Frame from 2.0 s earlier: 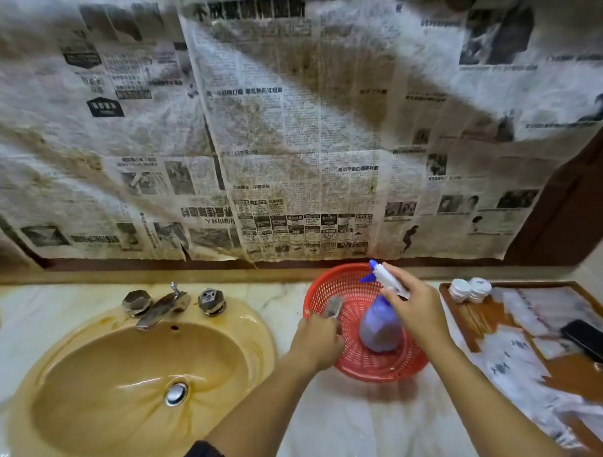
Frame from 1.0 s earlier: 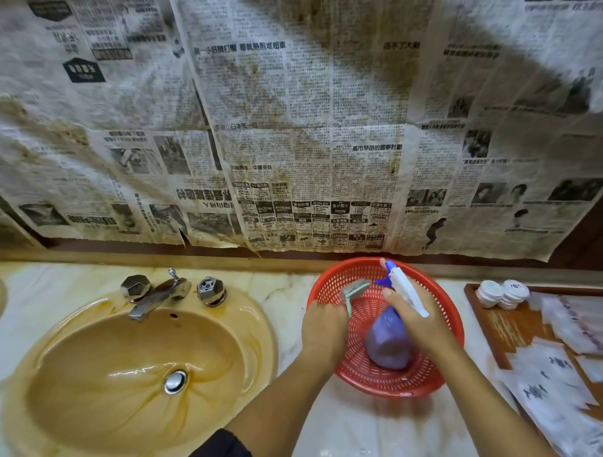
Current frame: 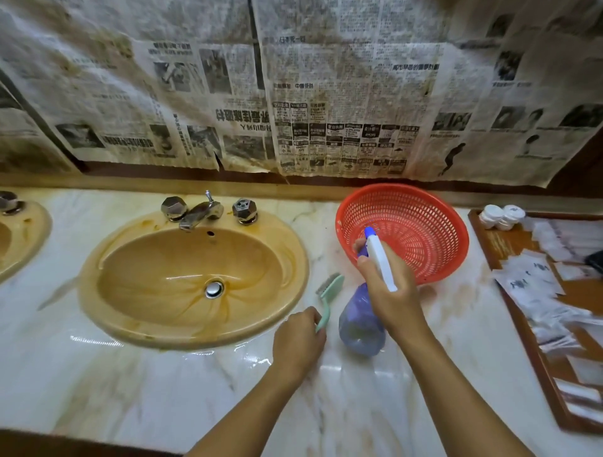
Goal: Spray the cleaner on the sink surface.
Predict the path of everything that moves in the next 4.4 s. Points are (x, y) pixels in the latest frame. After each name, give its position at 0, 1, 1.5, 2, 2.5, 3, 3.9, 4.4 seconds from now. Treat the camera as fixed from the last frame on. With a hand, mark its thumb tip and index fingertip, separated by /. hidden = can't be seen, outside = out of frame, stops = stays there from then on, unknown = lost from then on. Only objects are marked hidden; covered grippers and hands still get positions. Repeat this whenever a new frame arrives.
purple spray bottle: (365, 306) (281, 284) (222, 325) (203, 326) (209, 283) (197, 294) (169, 288) (142, 275)
left hand: (320, 324)/(319, 322) (287, 308)/(279, 280) (222, 361)/(223, 330) (196, 362)/(205, 335) (198, 312)/(206, 294) (191, 315)/(199, 291) (162, 315)/(165, 300) (133, 297)/(138, 284)
right hand: (363, 260)/(352, 249) (275, 206)/(276, 220) (225, 265)/(224, 278) (205, 269)/(209, 277) (212, 232)/(213, 242) (198, 247)/(197, 238) (165, 241)/(166, 245) (139, 226)/(138, 231)

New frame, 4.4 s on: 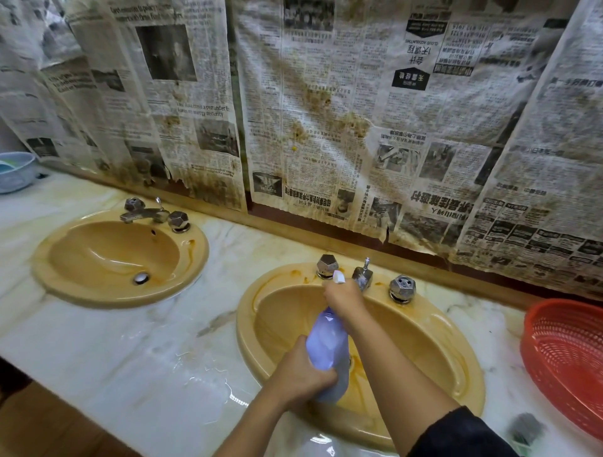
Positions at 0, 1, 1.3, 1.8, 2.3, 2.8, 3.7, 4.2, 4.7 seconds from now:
purple spray bottle: (329, 341) (270, 349) (253, 363) (241, 418) outside outside outside outside outside
left hand: (334, 369)/(322, 349) (258, 379)/(265, 358) (244, 393)/(250, 381) outside/(235, 424) outside outside outside outside outside
right hand: (327, 285)/(324, 291) (282, 299)/(279, 292) (262, 311)/(258, 308) (238, 349)/(236, 348) (256, 416)/(255, 402) outside/(307, 423) outside outside (468, 407)/(467, 388)

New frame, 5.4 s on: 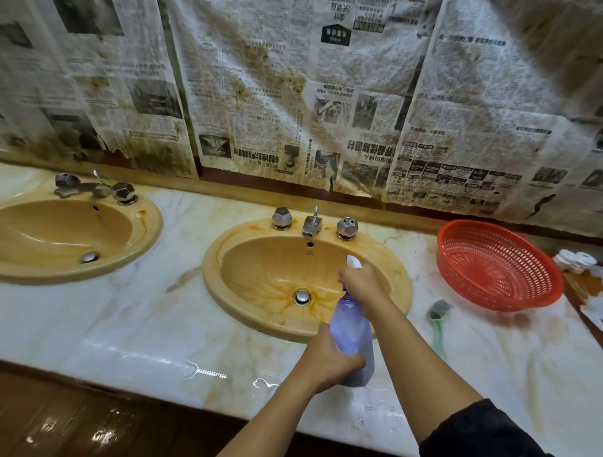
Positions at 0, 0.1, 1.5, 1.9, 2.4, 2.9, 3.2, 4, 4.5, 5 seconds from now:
purple spray bottle: (351, 325) (339, 328) (329, 365) (368, 384) (348, 366) (328, 301) (324, 291) (386, 290) (440, 295) (447, 298)
left hand: (359, 356)/(344, 338) (347, 359)/(332, 344) (334, 404)/(319, 384) (372, 425)/(358, 394) (370, 410)/(342, 372) (227, 329)/(212, 316) (226, 336)/(214, 320) (226, 338)/(213, 321) stops
right hand: (345, 277)/(339, 263) (332, 280)/(333, 260) (322, 296)/(322, 309) (378, 315)/(379, 308) (343, 308)/(336, 295) (285, 267)/(279, 260) (279, 265)/(280, 272) (330, 284)/(339, 292) (377, 290)/(386, 295) (382, 283)/(395, 290)

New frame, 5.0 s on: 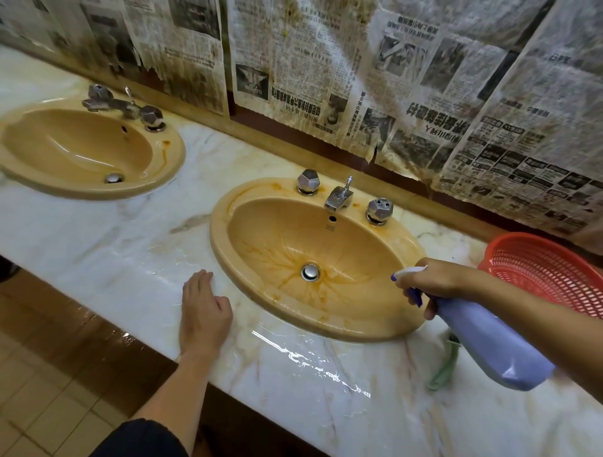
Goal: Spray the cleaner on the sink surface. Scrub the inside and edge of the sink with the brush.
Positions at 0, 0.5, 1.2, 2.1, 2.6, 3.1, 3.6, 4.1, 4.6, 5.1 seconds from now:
purple spray bottle: (479, 330) (399, 314) (324, 294) (320, 310) (330, 310) (375, 330) (441, 288) (477, 275) (475, 289) (478, 289)
left hand: (213, 299)/(207, 275) (214, 298)/(207, 274) (213, 299)/(208, 274) (216, 309)/(213, 287) (212, 307)/(214, 284) (209, 300)/(213, 280) (421, 286)/(418, 265) (473, 285)/(476, 265) (471, 299)/(478, 278) (432, 301)/(443, 290)
right hand: (401, 287)/(414, 300) (345, 258)/(354, 273) (303, 233)/(306, 244) (315, 248)/(313, 251) (276, 249)/(279, 259) (322, 266)/(321, 272) (447, 245)/(452, 231) (502, 234)/(507, 223) (499, 258)/(508, 245) (500, 342)/(512, 332)

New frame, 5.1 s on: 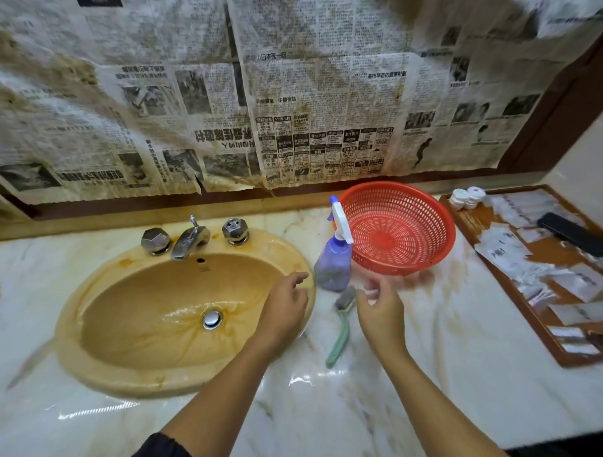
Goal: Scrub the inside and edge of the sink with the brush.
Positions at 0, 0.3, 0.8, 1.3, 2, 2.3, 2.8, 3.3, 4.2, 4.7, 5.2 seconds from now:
green scrub brush: (343, 325) (340, 326) (241, 306) (166, 310) (187, 271) (194, 268) (198, 279) (199, 284) (210, 300) (208, 299) (194, 269)
left hand: (300, 290)/(306, 274) (291, 328)/(300, 316) (168, 343)/(182, 323) (83, 385)/(62, 375) (100, 380)/(65, 370) stops
right hand: (358, 292)/(363, 279) (336, 336)/(345, 329) (250, 315)/(252, 307) (178, 319)/(173, 300) (208, 278)/(196, 268) (214, 271)/(202, 262) (218, 282)/(202, 275) (217, 287)/(203, 280) (225, 297)/(212, 290) (220, 297)/(211, 289) (214, 274)/(200, 263)

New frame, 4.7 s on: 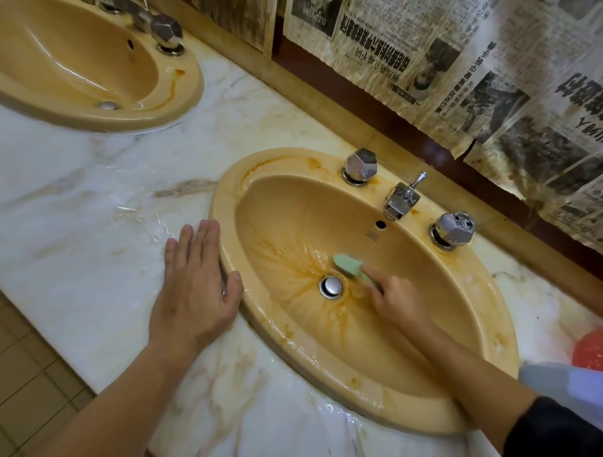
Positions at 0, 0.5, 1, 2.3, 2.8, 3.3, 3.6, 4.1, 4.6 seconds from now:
green scrub brush: (356, 269) (378, 230) (354, 242) (338, 205) (333, 208) (350, 246) (353, 247) (350, 261) (341, 259)
right hand: (367, 278)/(361, 261) (389, 254)/(385, 229) (366, 254)/(358, 233) (350, 227)/(346, 203) (345, 229)/(342, 203) (364, 257)/(357, 234) (366, 260)/(362, 236) (360, 269)/(356, 252) (347, 265)/(340, 255)

